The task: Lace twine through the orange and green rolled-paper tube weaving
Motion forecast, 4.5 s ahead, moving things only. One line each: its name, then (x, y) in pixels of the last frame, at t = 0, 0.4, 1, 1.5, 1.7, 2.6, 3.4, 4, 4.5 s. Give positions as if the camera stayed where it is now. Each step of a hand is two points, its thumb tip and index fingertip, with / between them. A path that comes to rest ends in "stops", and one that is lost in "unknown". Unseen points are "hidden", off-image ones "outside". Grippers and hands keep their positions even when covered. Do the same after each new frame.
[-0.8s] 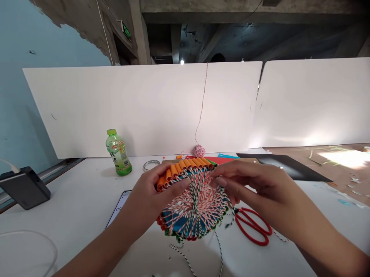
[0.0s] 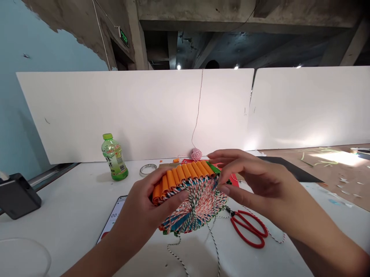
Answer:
round weaving with orange and green paper tubes: (190, 197) (193, 192) (198, 207) (207, 233) (208, 235) (201, 233) (193, 211) (194, 211) (198, 223)
green and white twine strand: (214, 245) (212, 239) (217, 249) (228, 267) (229, 268) (222, 251) (218, 264) (219, 265) outside
left hand: (193, 191)/(186, 174) (188, 203)/(182, 184) (186, 213)/(188, 191) (192, 234)/(192, 200) (192, 237)/(192, 197) (190, 201)/(185, 182) (192, 198)/(187, 177) (192, 197)/(184, 184) (187, 203)/(186, 187)
right hand: (221, 188)/(220, 188) (225, 195)/(223, 169) (231, 223)/(219, 185) (231, 206)/(224, 210) (227, 203)/(222, 206) (225, 181)/(213, 185) (212, 188)/(204, 175) (216, 189)/(204, 175) (221, 186)/(211, 178)

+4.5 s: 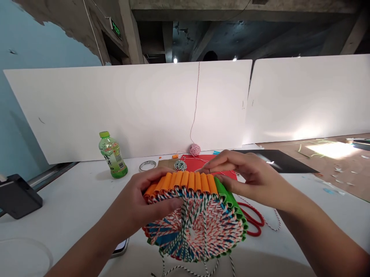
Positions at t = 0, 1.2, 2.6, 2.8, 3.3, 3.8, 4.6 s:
round weaving with orange and green paper tubes: (195, 215) (188, 206) (193, 216) (196, 222) (194, 226) (194, 221) (194, 216)
green and white twine strand: (213, 266) (215, 261) (210, 268) (208, 271) (201, 251) (194, 264) (195, 260)
left hand: (184, 197)/(183, 182) (187, 189)/(181, 173) (186, 207)/(184, 188) (183, 212)/(182, 190) (182, 208)/(182, 182) (180, 223)/(193, 205) (187, 215)/(199, 203)
right hand: (218, 180)/(208, 173) (209, 183)/(189, 168) (220, 183)/(201, 181) (212, 185)/(204, 185) (215, 183)/(198, 184) (199, 200)/(192, 203) (199, 195)/(195, 198)

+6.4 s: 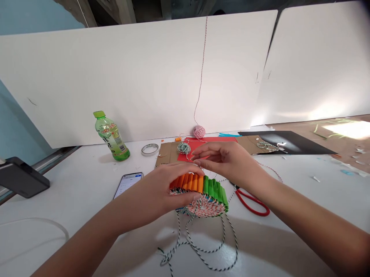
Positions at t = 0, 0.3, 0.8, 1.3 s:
left hand: (202, 191)/(211, 175) (201, 187)/(207, 173) (199, 196)/(204, 180) (198, 201)/(200, 186)

